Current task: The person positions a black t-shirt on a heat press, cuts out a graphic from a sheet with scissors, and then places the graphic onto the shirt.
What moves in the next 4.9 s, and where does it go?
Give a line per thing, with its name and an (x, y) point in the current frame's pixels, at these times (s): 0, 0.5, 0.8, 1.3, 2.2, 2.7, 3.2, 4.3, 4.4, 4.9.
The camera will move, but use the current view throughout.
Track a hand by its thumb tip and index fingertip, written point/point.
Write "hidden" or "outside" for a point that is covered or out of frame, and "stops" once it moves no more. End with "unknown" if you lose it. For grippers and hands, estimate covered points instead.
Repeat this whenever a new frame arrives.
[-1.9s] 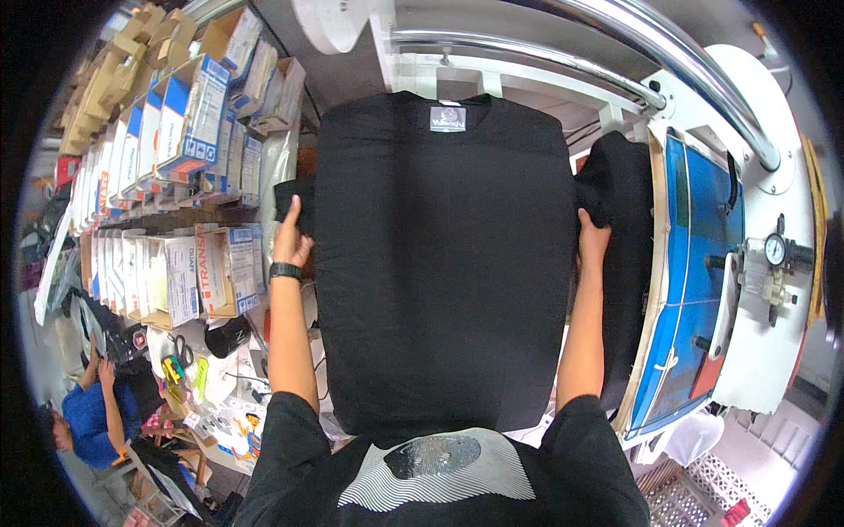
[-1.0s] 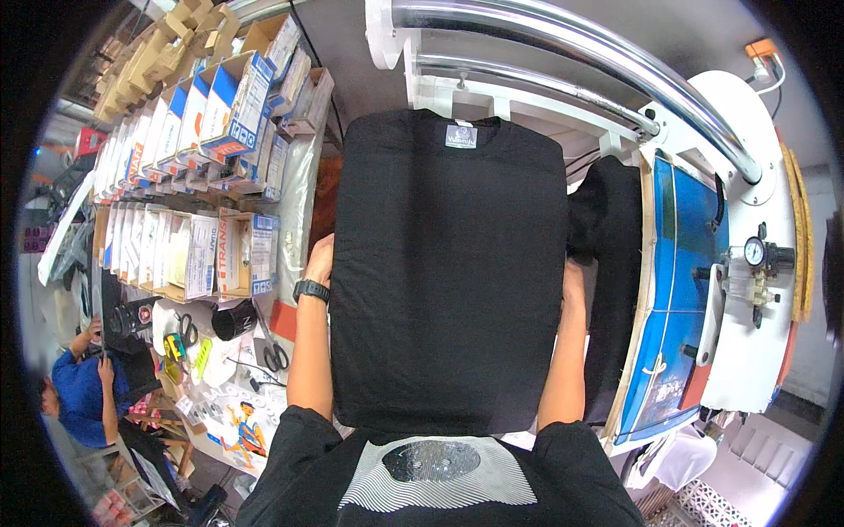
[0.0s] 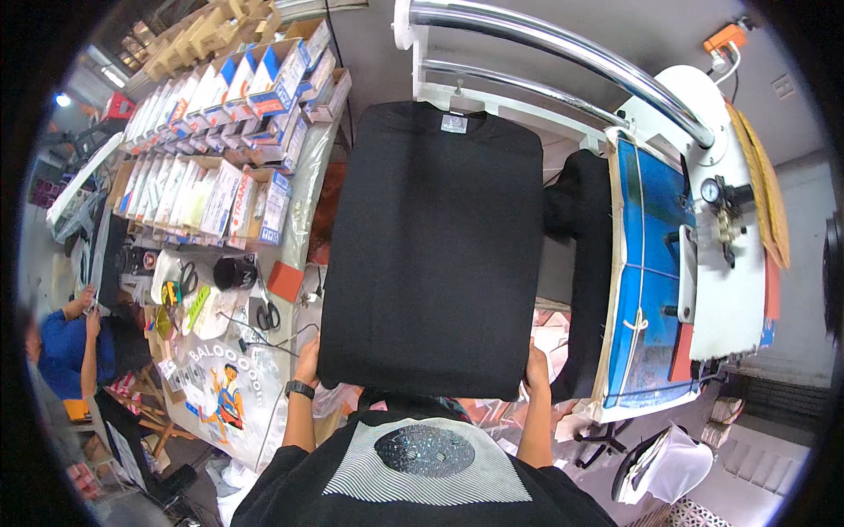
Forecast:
black t-shirt: (438, 244) (437, 256) (431, 264) (434, 268) (440, 240) (443, 239) (449, 241) (436, 250) stops
transfer sheet with cartoon graphic: (226, 391) (226, 391) (226, 391) (226, 391) (226, 391) (226, 391) (226, 391) (233, 397) (232, 397) (197, 423)
large black-handled scissors: (266, 311) (266, 311) (266, 311) (266, 311) (266, 311) (266, 311) (266, 311) (266, 311) (266, 311) (289, 279)
left hand: (318, 331)/(333, 332) (306, 369)/(313, 368) (301, 374)/(304, 372) (297, 370)/(297, 370) (406, 350)/(397, 315) (454, 159)/(457, 141) (442, 188)/(429, 160) (281, 403)/(269, 394) (278, 403)/(269, 394) (221, 450)/(221, 447)
right hand: (534, 337)/(514, 341) (528, 387)/(522, 390) (524, 404)/(524, 408) (537, 406)/(533, 406) (468, 335)/(498, 309) (458, 157)/(467, 142) (478, 186)/(511, 169) (399, 408)/(403, 405) (376, 396)/(380, 394) (294, 290)/(303, 283)

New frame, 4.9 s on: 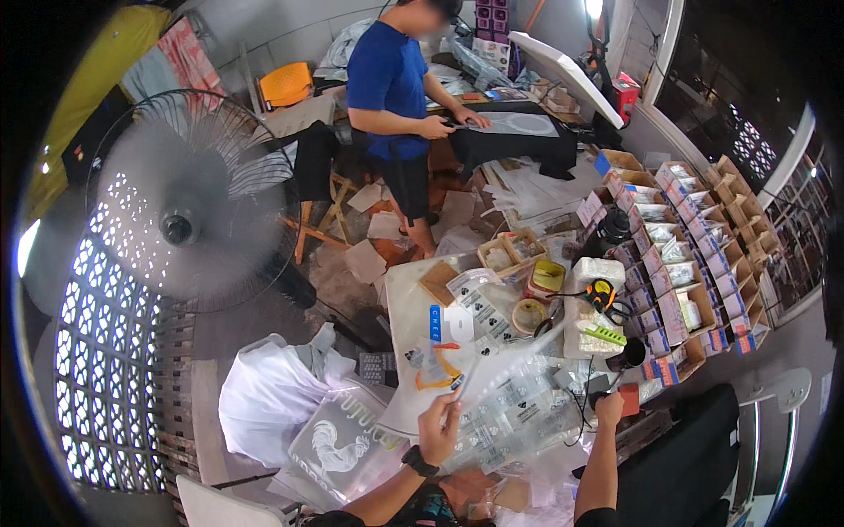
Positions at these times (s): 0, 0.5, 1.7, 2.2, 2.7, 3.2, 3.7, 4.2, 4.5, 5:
transfer sheet with cartoon graphic: (491, 366) (679, 463) (700, 472) (695, 478) stops
large black-handled scissors: (612, 387) outside outside outside outside outside outside outside outside (658, 522)
left hand: (461, 404)/(459, 400) (683, 493)/(682, 491) (663, 482)/(673, 475) (651, 504)/(666, 496) (643, 514)/(658, 501) (642, 515)/(659, 503) (635, 525)/(659, 502) stops
right hand: (602, 395)/(608, 399) outside outside outside outside outside outside outside outside/(641, 526) (662, 517)/(662, 513)

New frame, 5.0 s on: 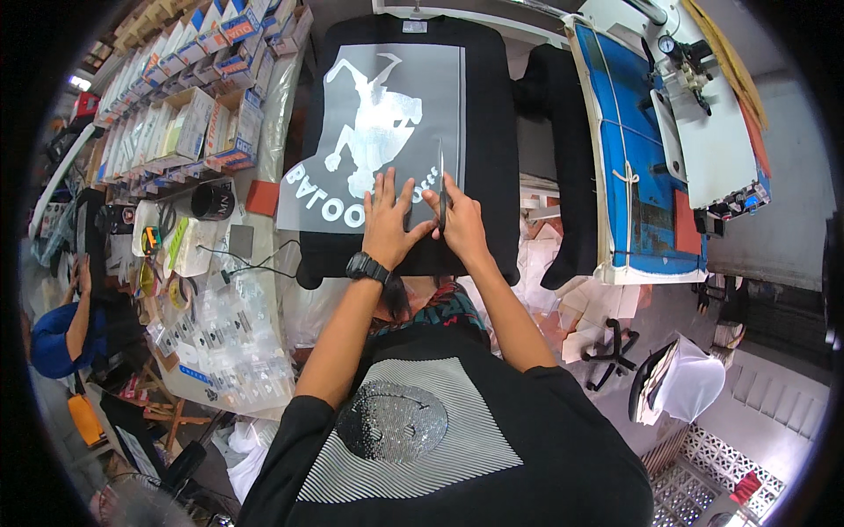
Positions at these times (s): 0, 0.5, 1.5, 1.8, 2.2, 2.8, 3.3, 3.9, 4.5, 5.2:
transfer sheet with cartoon graphic: (380, 133) (378, 134) (368, 157) (369, 163) (368, 168) hidden hidden hidden (368, 167) (369, 160)
large black-handled scissors: (442, 192) (442, 126) (461, 292) (454, 290) (459, 275) (455, 267) (456, 266) (460, 234) (473, 137) (476, 253)
left hand: (428, 224)/(412, 180) (432, 231)/(412, 185) (383, 189)/(370, 154) (427, 208)/(412, 171) (436, 209)/(418, 172) unknown
right hand: (424, 191)/(440, 175) (423, 113)/(440, 109) (447, 311)/(449, 300) (443, 304)/(440, 297) (445, 293)/(445, 284) (440, 280)/(442, 275) (437, 283)/(450, 266) (442, 236)/(457, 218) (452, 150)/(470, 137) (461, 275)/(466, 265)

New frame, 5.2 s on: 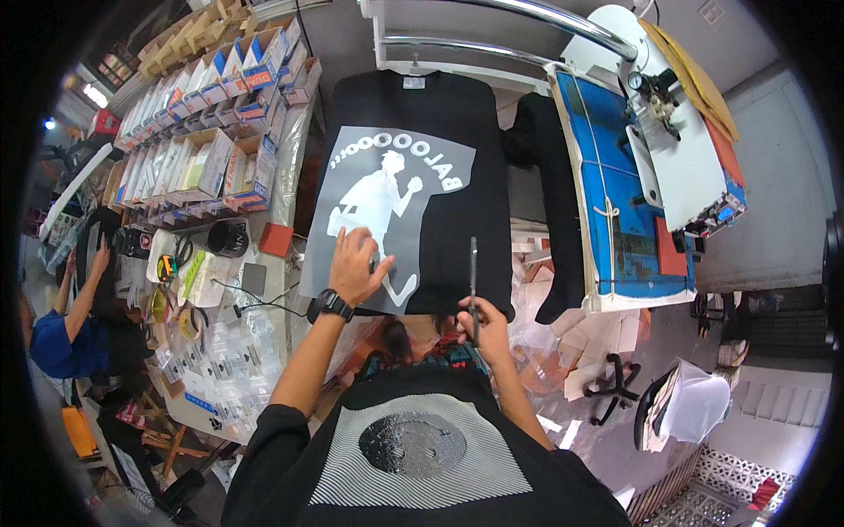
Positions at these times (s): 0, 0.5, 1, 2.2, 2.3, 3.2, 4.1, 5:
transfer sheet with cartoon graphic: (376, 208) (380, 249) (380, 265) (379, 262) (378, 263) (353, 223) (371, 208) hidden
large black-handled scissors: (473, 292) (459, 294) (462, 292) (463, 286) (463, 281) (498, 248) (442, 315) (441, 297)
left hand: (393, 263)/(380, 239) (438, 263)/(432, 234) (442, 262)/(437, 239) (452, 251)/(435, 225) (453, 251)/(435, 224) (413, 262)/(416, 248) (419, 272)/(412, 240) unknown
right hand: (459, 313)/(464, 303) (450, 304)/(449, 301) (449, 301)/(453, 296) (449, 296)/(455, 297) (449, 289)/(455, 292) (498, 273)/(509, 246) (429, 324)/(431, 322) (425, 310)/(445, 282)

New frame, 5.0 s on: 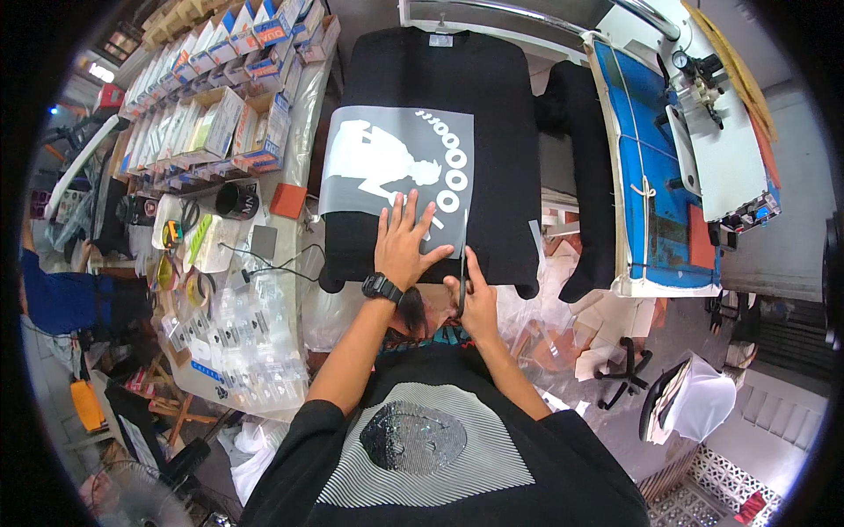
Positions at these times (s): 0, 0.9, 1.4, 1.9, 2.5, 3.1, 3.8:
transfer sheet with cartoon graphic: hidden hidden (389, 162) (385, 164) (391, 156) (381, 185) (395, 172)
large black-handled scissors: (463, 266) (470, 243) (471, 217) (481, 100) (542, 298) (366, 317) hidden
right hand: (445, 279)/(468, 250) (451, 246)/(470, 221) (452, 215)/(466, 196) (464, 122)/(483, 101) (525, 295)/(548, 266) (415, 311)/(399, 304) (475, 237)/(482, 221)

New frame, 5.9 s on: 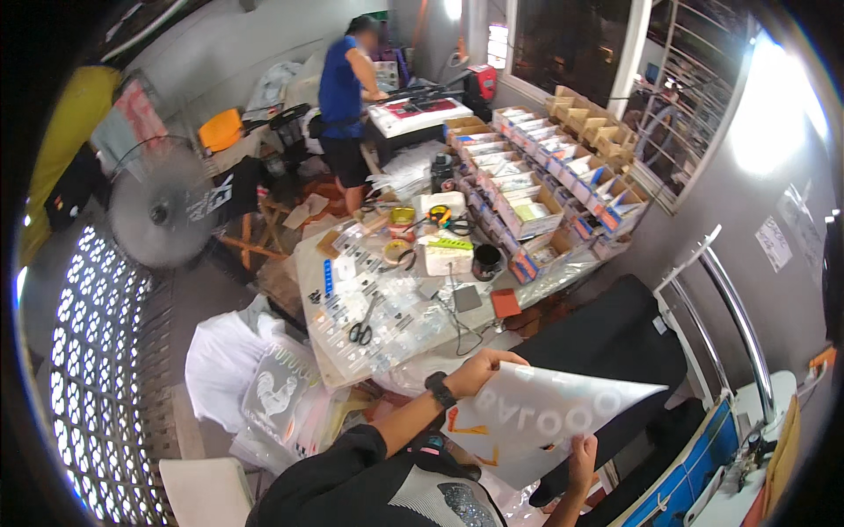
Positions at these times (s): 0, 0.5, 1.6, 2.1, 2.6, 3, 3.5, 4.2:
transfer sheet with cartoon graphic: (538, 419) (558, 417) (604, 381) (607, 381) stops
left hand: (515, 379)/(526, 370) (503, 416)/(509, 411) (537, 380)/(535, 377) (537, 383)/(537, 378) (543, 383)/(549, 377) (540, 387)/(548, 382) stops
right hand: (570, 435)/(566, 431) (553, 470)/(548, 468) (579, 448)/(570, 453) (574, 453)/(580, 454) (578, 451)/(587, 449) (573, 449)/(583, 445) stops

